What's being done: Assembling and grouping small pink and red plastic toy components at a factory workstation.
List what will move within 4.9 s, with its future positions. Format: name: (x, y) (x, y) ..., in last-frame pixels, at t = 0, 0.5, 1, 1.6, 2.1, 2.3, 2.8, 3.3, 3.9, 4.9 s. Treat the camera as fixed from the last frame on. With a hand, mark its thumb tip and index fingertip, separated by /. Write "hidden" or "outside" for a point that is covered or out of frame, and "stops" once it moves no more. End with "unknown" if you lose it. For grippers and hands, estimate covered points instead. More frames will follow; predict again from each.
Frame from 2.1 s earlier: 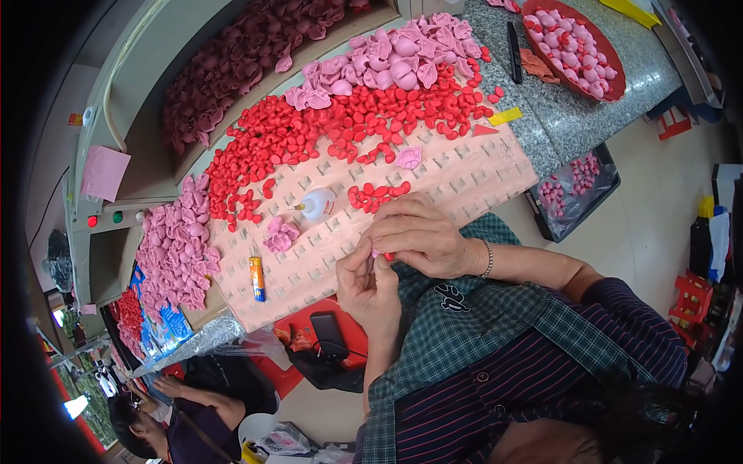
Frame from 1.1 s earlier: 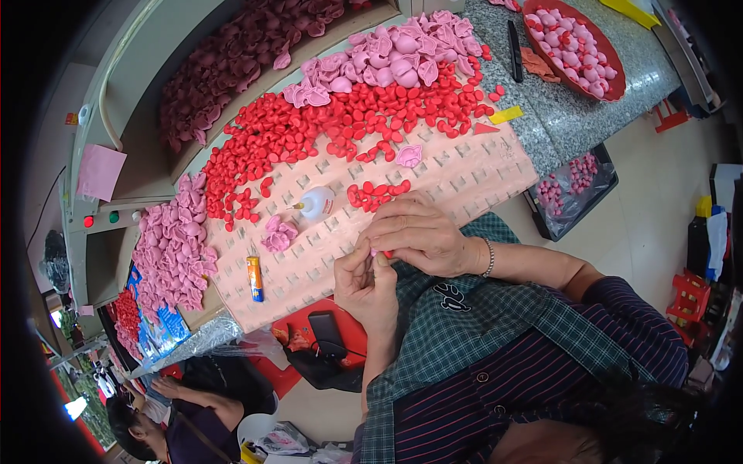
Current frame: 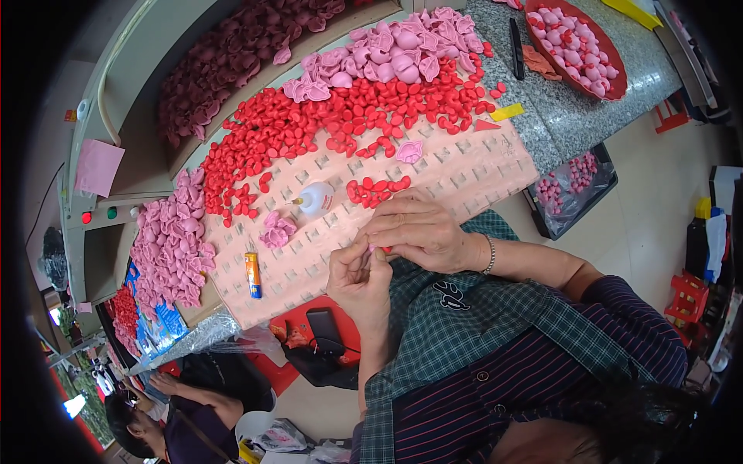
round pink toy with red tip: (380, 249) (377, 245) (377, 245) (379, 237) (377, 239) (377, 242) (378, 247) (376, 243) (389, 228) (608, 54)
left hand: (379, 251)/(363, 242) (370, 249)/(361, 238) (369, 246)/(362, 237) (363, 247)/(360, 231) (366, 248)/(360, 232) (373, 247)/(362, 232) (376, 249)/(364, 237) (370, 249)/(361, 236) (386, 252)/(374, 243) (367, 244)/(377, 237)
right hand: (392, 249)/(377, 241) (386, 250)/(375, 239) (386, 250)/(375, 236) (389, 245)/(376, 226) (386, 248)/(376, 231) (387, 248)/(377, 234) (388, 249)/(376, 239) (388, 247)/(373, 234) (400, 232)/(378, 213) (598, 50)/(609, 43)

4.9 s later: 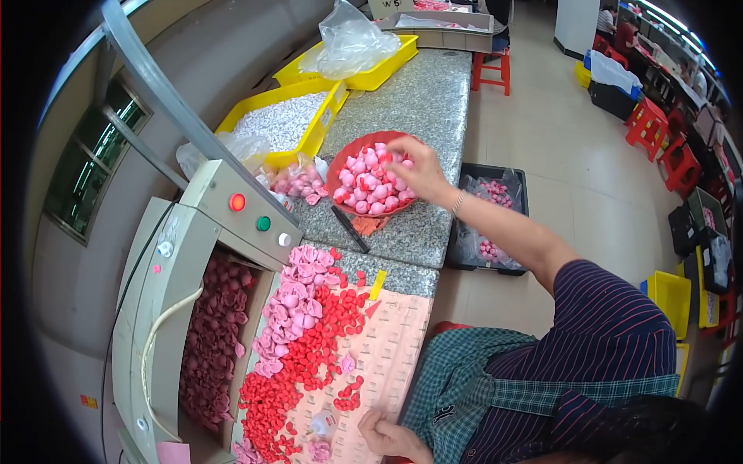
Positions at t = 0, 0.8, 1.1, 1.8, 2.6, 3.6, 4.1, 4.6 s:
hollow pink plastic shell: (347, 363) (347, 363) (347, 363) (347, 363) (365, 358) (365, 406) (370, 412) (377, 417)
left hand: (376, 421)/(377, 413) (387, 413)/(389, 404) (381, 415)/(384, 406) (380, 414)/(381, 406) (373, 421)/(366, 419) (368, 422)/(356, 419) (375, 419)/(356, 413) (376, 422)/(361, 415)
right hand: (389, 166)/(388, 151) (406, 155)/(411, 153) (405, 155)/(407, 151) (397, 353)/(391, 354) (372, 354)/(358, 356) (372, 405)/(360, 405) (379, 412)/(360, 410) (382, 418)/(372, 417)

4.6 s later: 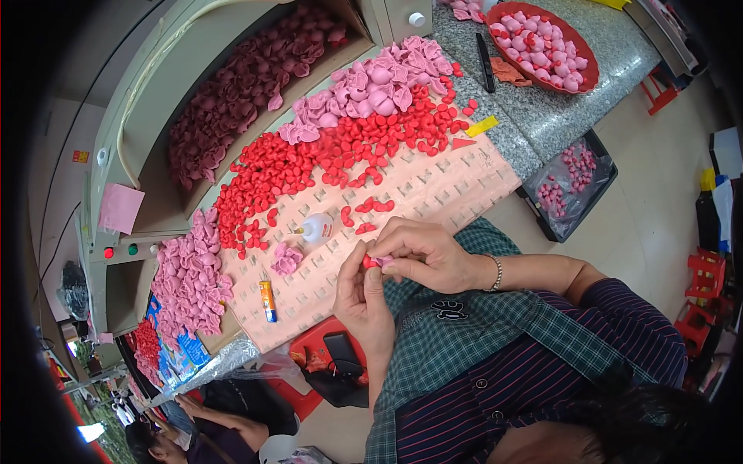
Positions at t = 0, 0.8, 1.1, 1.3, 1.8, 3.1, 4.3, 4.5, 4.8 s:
hollow pink plastic shell: (384, 262) (382, 255) (386, 259) (385, 257) (378, 248) (385, 223) (379, 232) stops
small red plastic piece: (370, 262) (379, 268) (380, 272) (381, 270) (386, 259) (392, 234) (386, 245) stops
white glue bottle with yellow nozzle: (315, 229) (315, 229) (315, 229) (315, 229) (315, 229) (344, 272) (341, 286) stops
left hand: (374, 266)/(363, 248) (383, 269)/(369, 258) (379, 270)/(371, 259) (379, 268)/(374, 258) (386, 268)/(369, 265) (336, 277)/(340, 250) (337, 284)/(327, 270) stops
right hand: (387, 267)/(378, 258) (387, 257)/(367, 251) (391, 261)/(373, 257) (389, 261)/(371, 254) (388, 245)/(363, 236) (403, 219)/(371, 209) (395, 228)/(363, 223) unknown

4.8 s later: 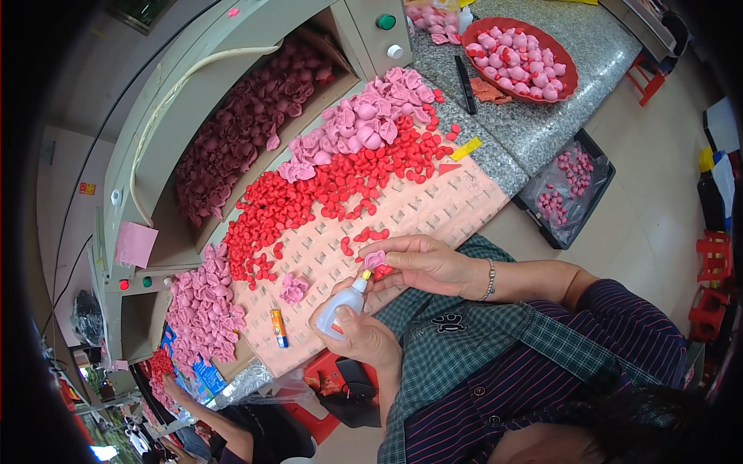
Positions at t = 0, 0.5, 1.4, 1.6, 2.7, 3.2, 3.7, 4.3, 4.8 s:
hollow pink plastic shell: (375, 260) (374, 261) (376, 267) (376, 268) (400, 218) (398, 195) stops
small red plastic piece: (383, 272) (382, 274) (387, 275) (387, 276) hidden (408, 195) stops
white glue bottle with yellow nozzle: (341, 310) (340, 310) (337, 313) (337, 314) (351, 277) (373, 258) (385, 255) hidden hidden
orange rag: (488, 92) (488, 92) (488, 92) (488, 92) (488, 92) (488, 92) (487, 96) (423, 227) (418, 227)
left hand: (338, 307)/(332, 296) (336, 305)/(331, 297) (334, 305)/(330, 300) (334, 306)/(329, 302) (352, 282)/(342, 258) (380, 247)/(368, 241) (375, 244)/(368, 229) (429, 241)/(426, 227) (428, 246)/(427, 233)

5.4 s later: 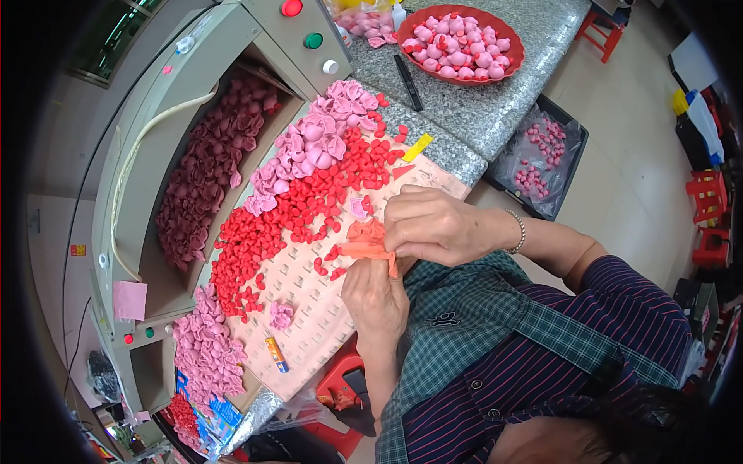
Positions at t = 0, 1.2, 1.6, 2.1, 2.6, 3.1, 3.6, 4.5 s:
hollow pink plastic shell: (359, 208) (359, 208) (359, 208) (360, 215) (358, 261) (364, 274) (365, 263) (363, 266)
small red plastic piece: (368, 204) (368, 204) (368, 204) (369, 230) (370, 259) (373, 275) (375, 268) (372, 275)
white glue bottle with yellow nozzle: hidden hidden (370, 278) (364, 280) (350, 288) (345, 293) (342, 299) (319, 314)
orange rag: (368, 244) (396, 140) (430, 91) stops
left hand: (393, 260)/(387, 254) (374, 270)/(375, 257) (383, 267)/(354, 255) (377, 270)/(344, 260) (362, 268)/(351, 269) (360, 275)/(348, 277) (348, 293)/(327, 286) (306, 322)/(307, 298)
right hand: (402, 257)/(396, 252) (425, 151)/(422, 141) (446, 114)/(436, 101) (370, 223)/(353, 206) (369, 266)/(350, 249) (377, 279)/(354, 269) (378, 262)/(353, 253) (378, 258)/(351, 253)

